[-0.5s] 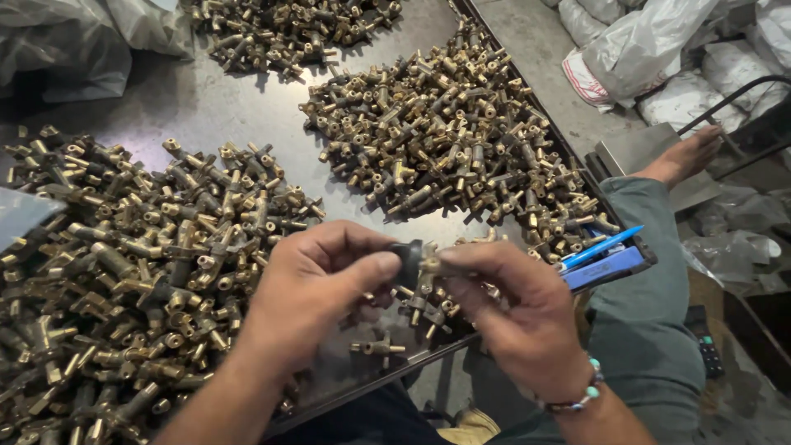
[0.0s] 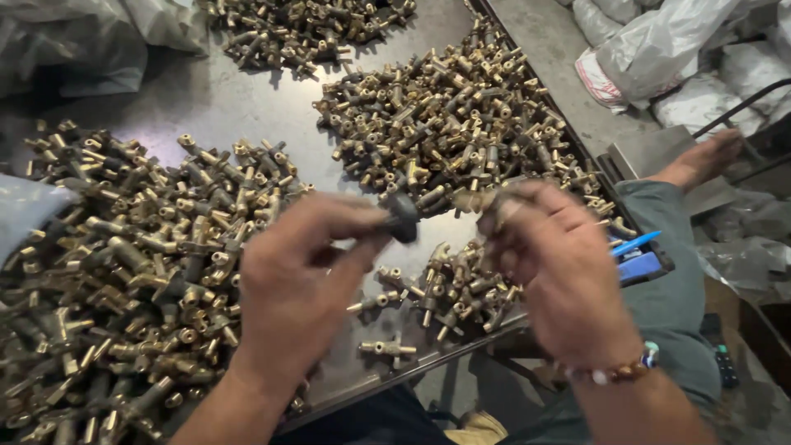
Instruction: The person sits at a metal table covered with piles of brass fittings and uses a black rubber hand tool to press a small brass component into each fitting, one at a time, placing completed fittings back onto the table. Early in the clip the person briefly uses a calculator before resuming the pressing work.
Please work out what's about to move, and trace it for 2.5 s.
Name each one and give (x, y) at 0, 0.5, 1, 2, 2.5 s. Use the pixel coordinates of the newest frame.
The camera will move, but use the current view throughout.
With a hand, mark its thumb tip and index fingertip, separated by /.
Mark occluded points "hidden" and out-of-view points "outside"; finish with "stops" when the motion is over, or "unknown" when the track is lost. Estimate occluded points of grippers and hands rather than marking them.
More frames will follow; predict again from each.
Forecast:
black rubber hand tool: (398, 218) (366, 207) (390, 225) (426, 261) (379, 233)
brass fitting: (398, 282) (389, 276) (435, 237) (453, 259) hidden
left hand: (384, 242)/(382, 222) (360, 228)/(352, 213) (377, 240)/(373, 215) (405, 275)/(407, 247) (375, 242)/(368, 228)
right hand: (492, 217)/(473, 207) (390, 278)/(407, 268) (435, 248)/(438, 236) (465, 269)/(460, 256) (406, 270)/(401, 226)

